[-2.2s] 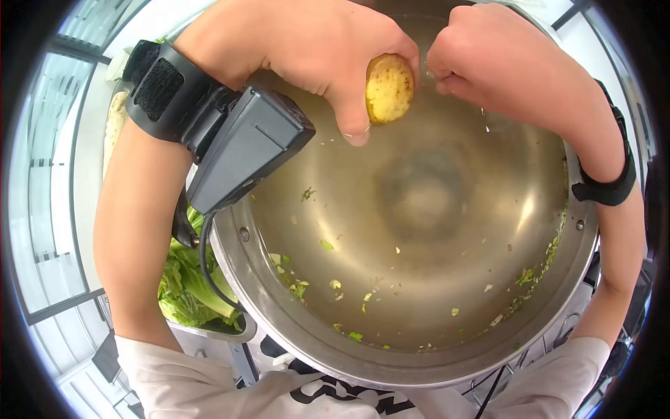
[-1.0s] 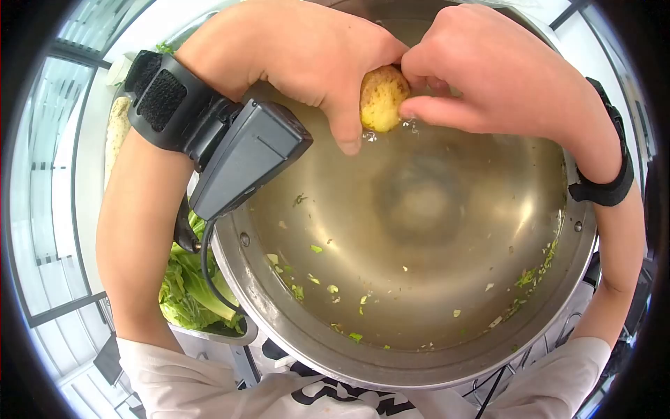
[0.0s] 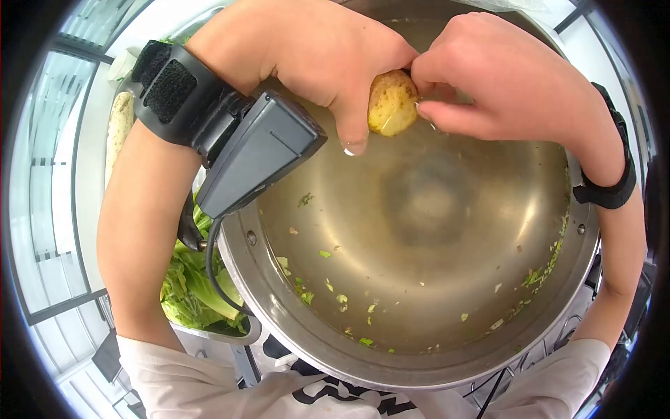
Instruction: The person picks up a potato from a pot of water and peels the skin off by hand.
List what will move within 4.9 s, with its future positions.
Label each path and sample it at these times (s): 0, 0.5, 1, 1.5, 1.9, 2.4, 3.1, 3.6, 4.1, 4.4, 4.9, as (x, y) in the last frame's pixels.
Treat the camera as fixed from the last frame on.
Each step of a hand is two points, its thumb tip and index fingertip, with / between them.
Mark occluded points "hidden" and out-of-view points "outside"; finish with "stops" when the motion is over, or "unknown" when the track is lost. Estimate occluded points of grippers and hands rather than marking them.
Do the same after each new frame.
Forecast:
left hand: (357, 156)/(403, 106) (365, 170)/(411, 117) (362, 153)/(396, 115) (355, 166)/(402, 126) (360, 169)/(400, 127) (363, 158)/(388, 124) (383, 147)/(405, 99) (411, 141)/(401, 84) (375, 130)/(401, 79) (375, 135)/(403, 86) (376, 140)/(398, 93)
right hand: (436, 96)/(452, 93) (439, 97)/(455, 95) (438, 102)/(455, 93) (433, 105)/(456, 98) (437, 106)/(457, 100) (436, 103)/(456, 97) (442, 100)/(477, 91) (437, 91)/(455, 89) (439, 83)/(459, 82) (442, 98)/(473, 92) (439, 106)/(481, 99)

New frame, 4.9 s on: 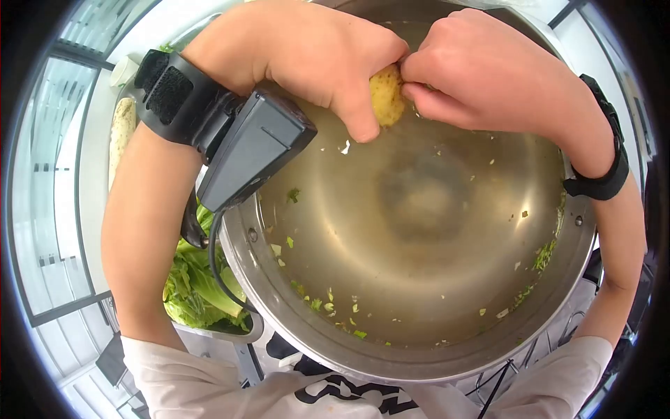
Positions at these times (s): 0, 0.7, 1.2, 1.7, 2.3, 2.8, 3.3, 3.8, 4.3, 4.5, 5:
left hand: (371, 135)/(392, 90) (385, 143)/(380, 116) (378, 139)/(373, 112) (403, 132)/(387, 107) (373, 136)/(371, 113) (378, 139)/(382, 114) (382, 145)/(385, 119) (377, 144)/(375, 119) (385, 148)/(385, 120) (379, 132)/(387, 97) (379, 143)/(403, 70)
right hand: (430, 100)/(472, 93) (427, 101)/(474, 99) (426, 97)/(471, 89) (427, 91)/(470, 85) (418, 99)/(467, 89) (421, 97)/(465, 90) (422, 97)/(461, 92) (420, 105)/(464, 99) (436, 96)/(462, 88) (448, 90)/(465, 83) (432, 107)/(469, 88)

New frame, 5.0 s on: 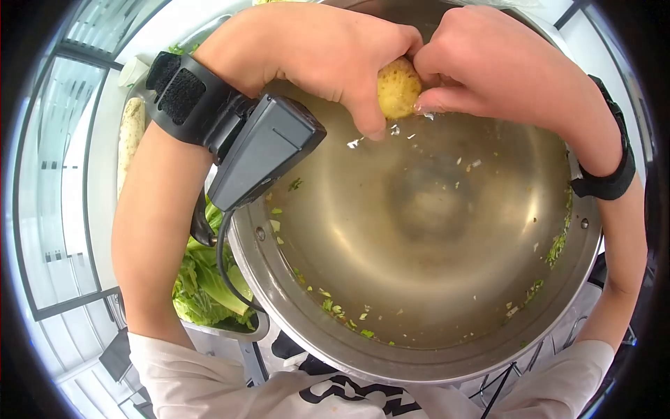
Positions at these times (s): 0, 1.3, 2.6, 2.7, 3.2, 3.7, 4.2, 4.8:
left hand: (385, 148)/(409, 75) (383, 132)/(418, 68) (384, 125)/(385, 99) (383, 132)/(384, 104) (383, 136)/(373, 115) (384, 143)/(379, 119) (383, 137)/(372, 117) (384, 144)/(367, 121)
right hand: (437, 112)/(474, 93) (439, 103)/(478, 93) (437, 90)/(448, 85) (438, 91)/(452, 83) (440, 94)/(462, 86) (438, 111)/(479, 100) (431, 100)/(477, 93) (434, 107)/(478, 103)

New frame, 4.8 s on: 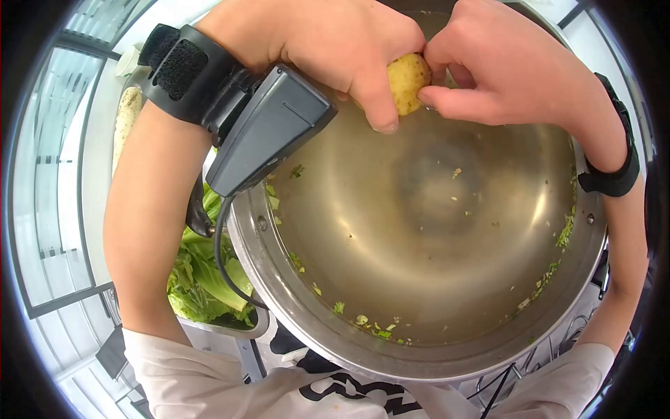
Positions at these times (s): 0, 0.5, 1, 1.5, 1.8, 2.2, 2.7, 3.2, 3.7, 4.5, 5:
left hand: (397, 129)/(378, 105) (399, 126)/(382, 105) (399, 125)/(386, 104) (384, 131)/(404, 101) (380, 126)/(398, 89) (398, 136)/(413, 98) (408, 127)/(398, 95) (428, 135)/(403, 103) (398, 126)/(376, 103) (411, 137)/(390, 110) (389, 133)/(384, 105)
right hand: (448, 93)/(491, 92) (447, 92)/(482, 84) (452, 85)/(484, 82) (459, 94)/(472, 75) (451, 98)/(484, 82) (452, 99)/(487, 91) (450, 91)/(483, 86) (449, 96)/(485, 90) (441, 92)/(480, 84) (451, 99)/(481, 89) (452, 81)/(470, 77)

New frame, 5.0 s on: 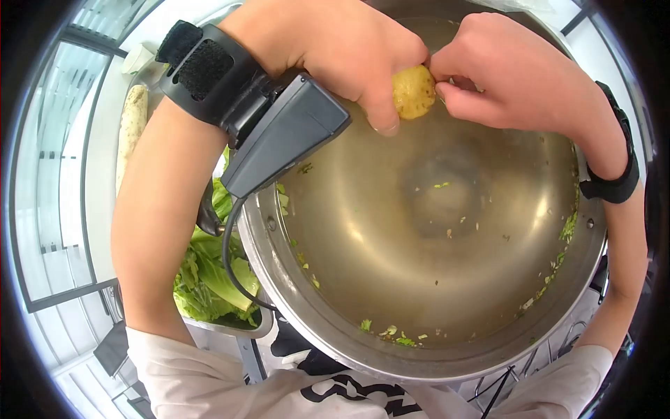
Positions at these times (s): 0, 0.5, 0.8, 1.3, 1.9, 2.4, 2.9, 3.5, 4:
left hand: (398, 138)/(393, 111) (399, 135)/(377, 109) (398, 136)/(378, 111) (414, 145)/(412, 115) (393, 136)/(391, 113) (397, 138)/(389, 113) (395, 138)/(375, 109) (396, 136)/(372, 109) (398, 139)/(377, 110)

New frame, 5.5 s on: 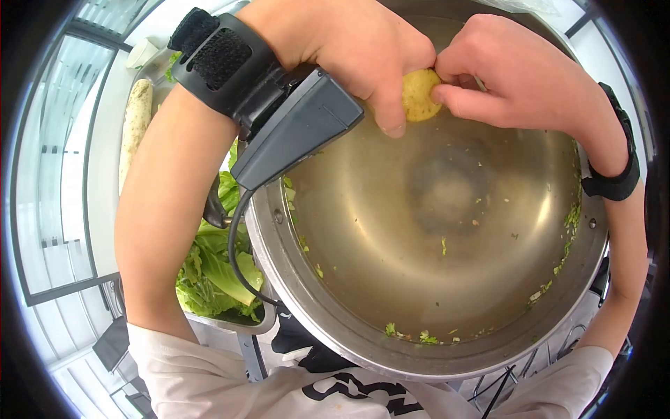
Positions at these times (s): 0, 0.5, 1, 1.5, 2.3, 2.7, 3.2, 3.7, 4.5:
left hand: (402, 136)/(378, 109) (406, 138)/(383, 110) (418, 143)/(406, 99) (411, 151)/(397, 122) (418, 141)/(384, 116) (429, 156)/(400, 119) (427, 166)/(397, 117) (430, 157)/(396, 117) (427, 162)/(406, 119)
right hand: (458, 91)/(484, 87) (458, 87)/(486, 83) (489, 91)/(502, 85) (462, 97)/(458, 90) (465, 92)/(463, 90) (461, 95)/(469, 92) (476, 83)/(472, 77) (483, 71)/(459, 62) (479, 87)/(467, 85)

